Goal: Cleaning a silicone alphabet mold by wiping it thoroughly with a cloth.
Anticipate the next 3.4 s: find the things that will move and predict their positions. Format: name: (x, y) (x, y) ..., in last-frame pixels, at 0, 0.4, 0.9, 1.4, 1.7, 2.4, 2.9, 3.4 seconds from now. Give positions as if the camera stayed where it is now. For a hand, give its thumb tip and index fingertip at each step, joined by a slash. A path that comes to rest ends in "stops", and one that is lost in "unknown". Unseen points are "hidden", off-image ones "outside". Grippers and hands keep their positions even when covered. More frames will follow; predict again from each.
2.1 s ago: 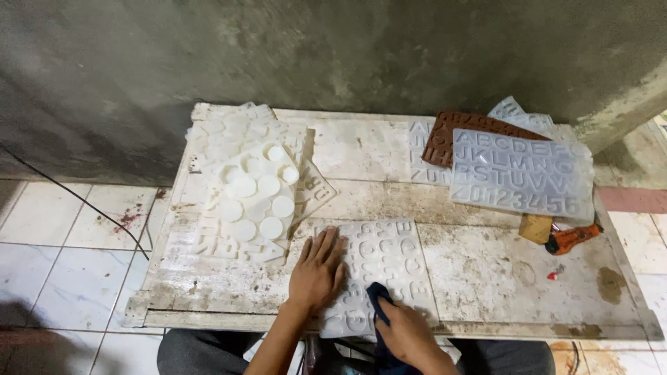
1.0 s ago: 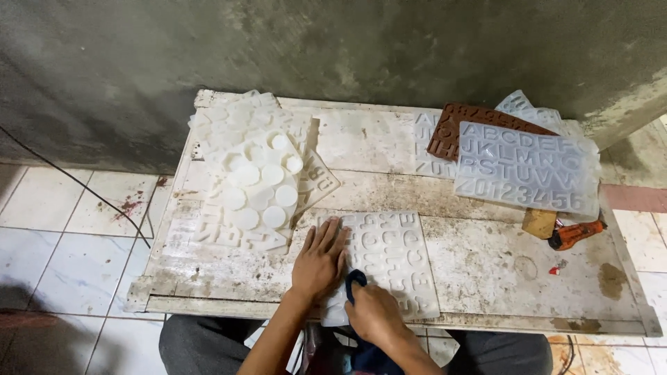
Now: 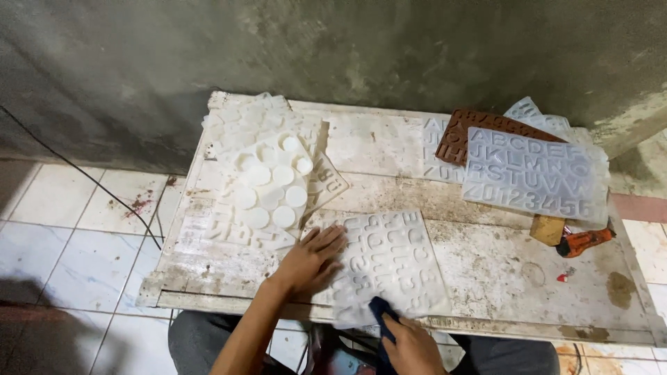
translucent white silicone alphabet mold: (386, 268) (387, 248) stops
dark blue cloth: (385, 327) (391, 324) (386, 335) (368, 333) (389, 335) (401, 332) (383, 337) (383, 326)
left hand: (343, 264)/(349, 237) (354, 289)/(344, 232) (353, 296)/(346, 233) (351, 294)/(346, 232) (353, 295)/(346, 233) (354, 294)/(347, 234) (356, 296)/(349, 235) (356, 298)/(332, 235)
right hand: (383, 339)/(383, 317) (386, 305)/(384, 289) (384, 316)/(380, 307) (358, 331)/(361, 305) (388, 319)/(393, 307) (395, 322)/(399, 301) (379, 336)/(382, 314) (377, 311)/(376, 306)

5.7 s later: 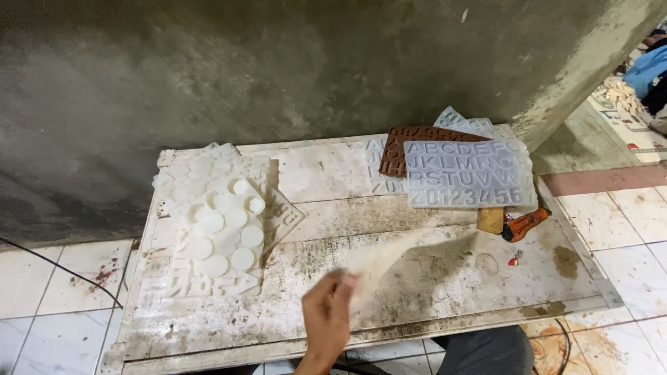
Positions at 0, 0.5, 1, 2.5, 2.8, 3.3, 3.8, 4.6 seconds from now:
translucent white silicone alphabet mold: (384, 265) (359, 302) (352, 300) (347, 299) (349, 296) stops
dark blue cloth: hidden hidden outside (364, 311) (373, 303) (363, 323) (371, 318) (379, 319)
left hand: (348, 279)/(360, 277) (305, 310)/(301, 310) (312, 291)/(281, 265) (350, 300)/(340, 269) (353, 298)/(340, 266) (356, 296)/(340, 265) (353, 301)/(340, 269) (358, 298)/(341, 266)

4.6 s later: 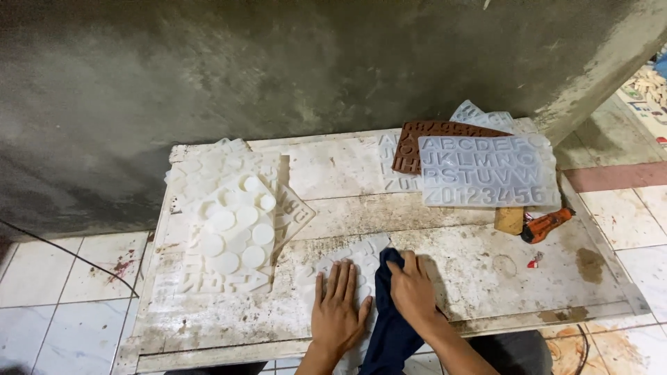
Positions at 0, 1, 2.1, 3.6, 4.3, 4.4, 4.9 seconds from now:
translucent white silicone alphabet mold: (365, 296) (363, 290) (352, 283) (357, 288) stops
dark blue cloth: (392, 318) (435, 286) (387, 301) (391, 317) (386, 312) (387, 322) (387, 336)
left hand: (371, 297)/(354, 264) (390, 293)/(354, 256) (349, 316)/(330, 274) (358, 304)/(340, 268) stops
right hand: (394, 271)/(389, 263) (463, 270)/(466, 253) (358, 334)/(356, 314) (369, 309)/(369, 295) (374, 279)/(365, 258) (376, 290)/(363, 270) (376, 340)/(382, 316)

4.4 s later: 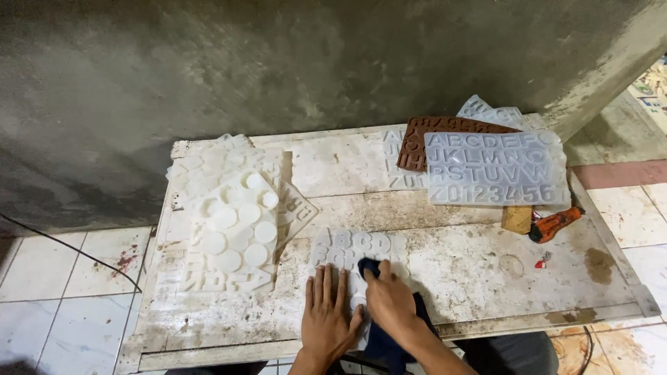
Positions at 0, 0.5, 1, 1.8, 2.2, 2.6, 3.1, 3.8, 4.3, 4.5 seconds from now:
translucent white silicone alphabet mold: (359, 289) (362, 288) (384, 277) stops
dark blue cloth: (392, 323) (391, 337) (429, 325) (411, 309) (411, 286) (415, 307) (407, 292) (400, 284) (398, 297) (387, 295)
left hand: (363, 305)/(344, 269) (365, 306)/(348, 271) (396, 317)/(374, 278) (374, 283)/(358, 249) (376, 282)/(363, 249) stops
right hand: (381, 291)/(367, 270) (380, 341)/(386, 316) (421, 290)/(412, 270) (391, 270)/(387, 250) (402, 236)/(395, 225) (403, 264)/(397, 243) (393, 245)/(383, 233) (383, 238)/(383, 226) (373, 253)/(370, 241) (365, 253)/(360, 240)

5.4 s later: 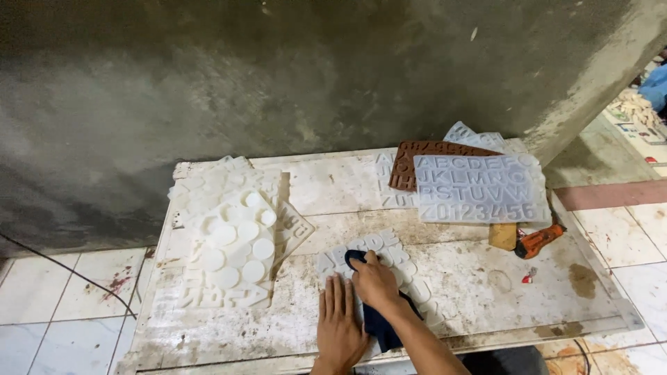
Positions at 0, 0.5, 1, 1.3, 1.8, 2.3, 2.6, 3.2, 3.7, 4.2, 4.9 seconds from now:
dark blue cloth: (380, 315) (367, 313) (367, 313) (361, 313) (375, 325) (384, 337) (399, 320) (386, 354) (401, 347) (381, 352) (406, 372)
left hand: (367, 315)/(347, 279) (364, 319)/(346, 280) (366, 325)/(343, 282) (367, 322)/(350, 282) (360, 320)/(336, 285) (354, 318)/(333, 285) (350, 326)/(337, 289) (351, 328)/(339, 292) (348, 336)/(334, 296) (347, 332)/(336, 302) (349, 326)/(335, 297)
right hand: (356, 273)/(350, 263) (341, 273)/(336, 263) (338, 270)/(334, 261) (335, 277)/(322, 275) (354, 286)/(347, 275) (365, 308)/(360, 293) (390, 283)/(391, 269) (380, 344)/(371, 331) (389, 310)/(393, 295) (361, 312)/(355, 296) (391, 335)/(386, 320)

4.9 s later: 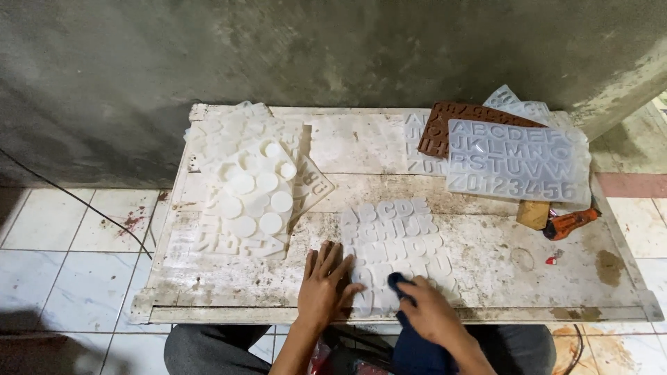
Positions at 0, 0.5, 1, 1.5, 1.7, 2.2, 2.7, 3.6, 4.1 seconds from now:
dark blue cloth: (414, 334) (383, 327) (380, 333) (409, 321) (404, 328) (405, 328) (387, 332) (386, 326) (415, 337)
left hand: (363, 286)/(351, 257) (348, 277)/(350, 273) (349, 286)/(359, 257) (373, 301)/(359, 254) (372, 300)/(360, 255) (359, 281)/(359, 257) (358, 283)/(364, 262) (388, 254)/(381, 227) (390, 256)/(381, 226)
right hand: (403, 299)/(399, 284) (368, 293)/(365, 268) (370, 316)/(363, 291) (399, 286)/(405, 269) (394, 301)/(395, 282) (397, 296)/(396, 276) (379, 326)/(377, 306) (383, 327)/(383, 306) (413, 338)/(414, 317)

